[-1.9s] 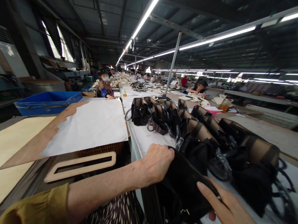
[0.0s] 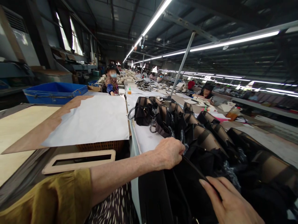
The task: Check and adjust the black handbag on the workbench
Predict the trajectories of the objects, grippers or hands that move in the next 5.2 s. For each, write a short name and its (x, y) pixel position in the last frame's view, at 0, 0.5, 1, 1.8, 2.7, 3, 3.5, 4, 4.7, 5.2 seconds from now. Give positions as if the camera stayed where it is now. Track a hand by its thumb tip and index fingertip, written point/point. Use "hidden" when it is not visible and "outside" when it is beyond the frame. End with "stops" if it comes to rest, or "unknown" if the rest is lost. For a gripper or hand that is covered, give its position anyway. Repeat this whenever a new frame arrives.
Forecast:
black handbag: (177, 193) (175, 192) (172, 190) (156, 180) (165, 190) (165, 188) (173, 198) (166, 185) (172, 183) (169, 184)
left hand: (177, 157)/(177, 158) (177, 157)/(176, 158) (177, 157)/(176, 157) (156, 213)/(143, 170) (141, 192)/(147, 184) (132, 176)/(141, 165) (184, 182)/(164, 159) (154, 154)/(157, 154) (171, 159)/(171, 153) (168, 155)/(168, 157)

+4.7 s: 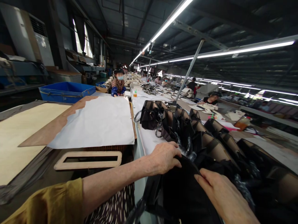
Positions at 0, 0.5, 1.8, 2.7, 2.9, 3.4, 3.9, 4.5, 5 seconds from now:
black handbag: (182, 192) (179, 193) (181, 192) (176, 187) (174, 188) (176, 184) (156, 188) (162, 193) (162, 194)
left hand: (182, 166)/(181, 160) (178, 163)/(178, 164) (183, 160)/(188, 158) (181, 161)/(185, 160) (181, 160)/(185, 160) (179, 184)/(167, 150) (136, 162)/(152, 164) (157, 170)/(161, 166) (161, 170)/(162, 167)
right hand: (198, 176)/(201, 187) (199, 178)/(205, 192) (200, 173)/(196, 177) (187, 160)/(186, 169) (186, 161)/(184, 165) (181, 158)/(181, 164) (182, 177)/(182, 173) (190, 186)/(189, 183) (189, 187)/(188, 184)

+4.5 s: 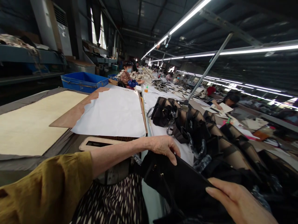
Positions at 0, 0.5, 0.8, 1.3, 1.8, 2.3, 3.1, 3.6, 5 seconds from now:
left hand: (177, 166)/(180, 163) (181, 167)/(180, 164) (183, 166)/(183, 165) (182, 166)/(182, 166) (185, 168)/(182, 169) (187, 170)/(185, 170) (170, 172)/(174, 162) (176, 159)/(177, 159) (178, 159)/(179, 162)
right hand: (209, 188)/(205, 184) (208, 188)/(205, 185) (209, 188)/(207, 186) (202, 177)/(196, 172) (202, 178)/(196, 171) (198, 176)/(196, 181) (199, 172)/(199, 183) (201, 173)/(202, 185) (193, 169)/(197, 181)

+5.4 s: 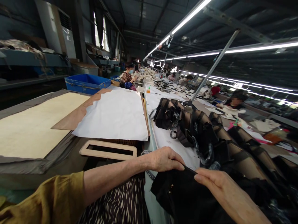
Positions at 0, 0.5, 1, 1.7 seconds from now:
black handbag: (185, 198) (181, 196) (187, 198) (189, 203)
left hand: (182, 170)/(185, 168) (175, 171)/(178, 167) (182, 170)/(180, 175) (192, 178)/(190, 183)
right hand: (195, 176)/(200, 188) (195, 177)/(199, 188) (196, 179)/(206, 195) (203, 184)/(205, 196)

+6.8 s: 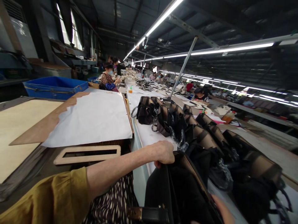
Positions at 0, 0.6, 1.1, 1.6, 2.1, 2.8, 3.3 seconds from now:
black handbag: (179, 193) (198, 195) (198, 202) (201, 203) (201, 202) (197, 200) (187, 192)
left hand: (165, 163)/(164, 165) (173, 162)/(181, 165) (177, 163)/(194, 166) (181, 164)/(194, 166) (183, 165)/(195, 167) (185, 167)/(193, 168) (187, 165)/(191, 165)

